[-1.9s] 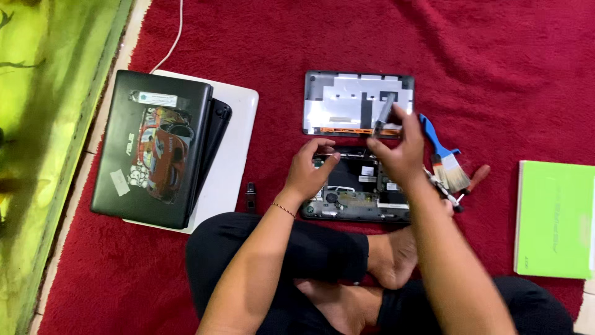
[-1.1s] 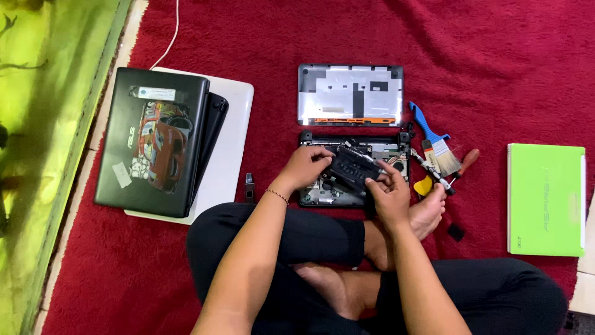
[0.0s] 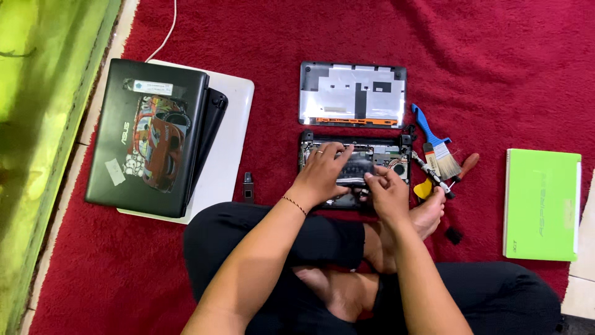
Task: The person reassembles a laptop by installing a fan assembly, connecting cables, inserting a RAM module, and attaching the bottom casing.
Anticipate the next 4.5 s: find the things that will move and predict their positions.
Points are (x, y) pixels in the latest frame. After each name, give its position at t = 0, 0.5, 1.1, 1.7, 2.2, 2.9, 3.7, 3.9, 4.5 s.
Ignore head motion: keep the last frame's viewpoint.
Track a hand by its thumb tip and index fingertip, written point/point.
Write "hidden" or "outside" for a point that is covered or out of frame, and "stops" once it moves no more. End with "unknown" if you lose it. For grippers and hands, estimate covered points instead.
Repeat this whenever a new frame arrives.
left hand: (346, 192)/(352, 149) (312, 150)/(312, 136) (318, 157)/(316, 148) (328, 162)/(322, 147) (335, 176)/(331, 149) (342, 180)/(348, 160) (351, 188)/(354, 183) (353, 192)/(354, 180) (356, 179)/(352, 178)
right hand: (368, 175)/(372, 168) (379, 170)/(383, 165) (376, 170)/(379, 165) (368, 172)/(377, 159) (367, 172)/(376, 158) (379, 177)/(383, 165) (370, 193)/(369, 184) (369, 195)/(366, 187) (365, 196)/(366, 187)

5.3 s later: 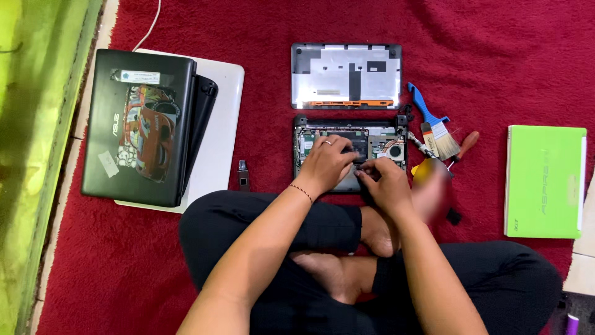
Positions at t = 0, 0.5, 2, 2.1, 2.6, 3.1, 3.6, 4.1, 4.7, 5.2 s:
right hand: (360, 175)/(362, 168) (364, 174)/(364, 168) (358, 170)/(370, 158) (355, 168)/(366, 158) (363, 173)/(362, 167) (366, 173)/(367, 167) (363, 174)/(365, 168) (361, 171)/(369, 162) (363, 172)/(365, 169) (363, 172)/(364, 171)

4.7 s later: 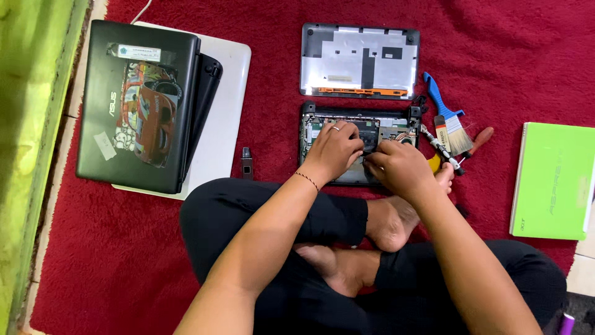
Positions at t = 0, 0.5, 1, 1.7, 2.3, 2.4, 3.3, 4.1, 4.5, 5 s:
left hand: (359, 153)/(356, 149) (359, 153)/(356, 150) (358, 152)/(354, 150) (358, 160)/(356, 148) (356, 160)/(356, 151) (356, 158)/(356, 152) (358, 165)/(357, 162) stops
right hand: (370, 164)/(372, 161) (370, 164)/(371, 163) (369, 160)/(379, 150) (369, 162)/(375, 154) (366, 165)/(375, 156) (370, 163)/(376, 155) (371, 163)/(372, 160) stops

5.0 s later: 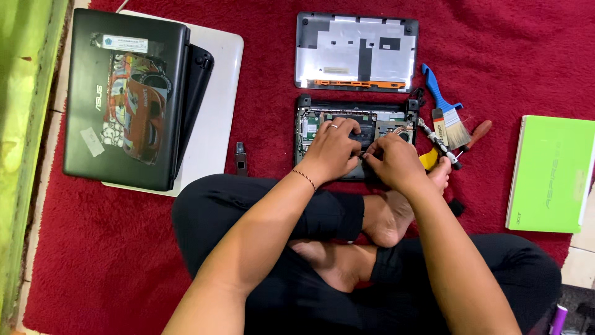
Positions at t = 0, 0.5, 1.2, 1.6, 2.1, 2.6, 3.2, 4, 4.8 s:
black and silver screwdriver: (440, 143) (440, 143) (440, 143) (440, 143) (440, 143) (440, 143) (437, 135) (407, 129) (399, 139)
left hand: (355, 159)/(352, 157) (354, 158)/(354, 155) (354, 157)/(355, 154) (350, 158)/(352, 155) (349, 160)/(351, 156) (342, 166)/(361, 149) (338, 131)/(345, 121) (323, 72)/(319, 74) (358, 123)/(357, 113)
right hand: (367, 158)/(372, 156) (364, 157)/(372, 156) (363, 157)/(371, 156) (378, 155)/(378, 149) (373, 171)/(367, 155) (394, 157)/(393, 143) (442, 148)/(450, 142) (410, 145)/(421, 136) (404, 142)/(412, 140)

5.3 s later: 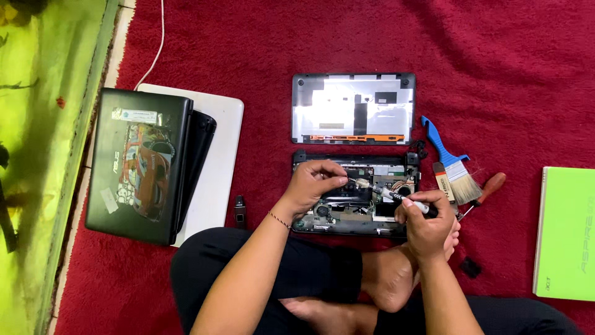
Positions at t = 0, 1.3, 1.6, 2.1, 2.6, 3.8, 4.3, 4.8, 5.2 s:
black and silver screwdriver: (397, 196) (430, 189) (427, 188) (410, 179) (406, 177) (405, 177) (404, 177) (402, 176) (398, 178)
left hand: (348, 182)/(345, 171) (360, 200)/(366, 185) (355, 202)/(365, 184) (360, 195)/(367, 176) (360, 199)/(369, 174) stops
right hand: (404, 198)/(412, 199) (441, 191)/(451, 195) (435, 190)/(447, 192) (417, 181)/(425, 175) (412, 179)/(421, 174) (407, 179)/(416, 175) (406, 181)/(416, 175) (403, 184)/(412, 172) (397, 187)/(404, 178)

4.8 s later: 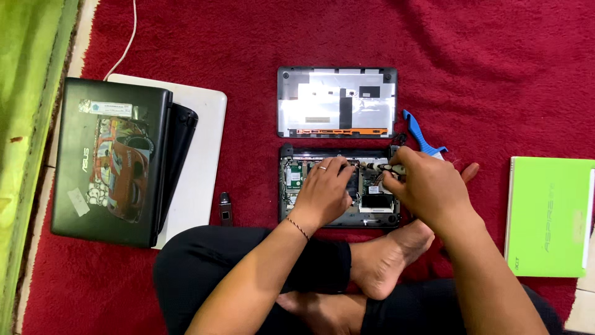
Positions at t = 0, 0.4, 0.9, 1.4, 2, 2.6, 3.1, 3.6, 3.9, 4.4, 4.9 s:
right hand: (388, 176)/(397, 164) (383, 179)/(390, 170) (381, 177)/(391, 169) (384, 176)/(394, 168) (383, 176)/(395, 167) (386, 176)/(393, 162) (378, 172)/(386, 155) (380, 171)/(399, 162) (375, 166)/(395, 162) (381, 168)/(401, 160) (381, 166)/(401, 164)

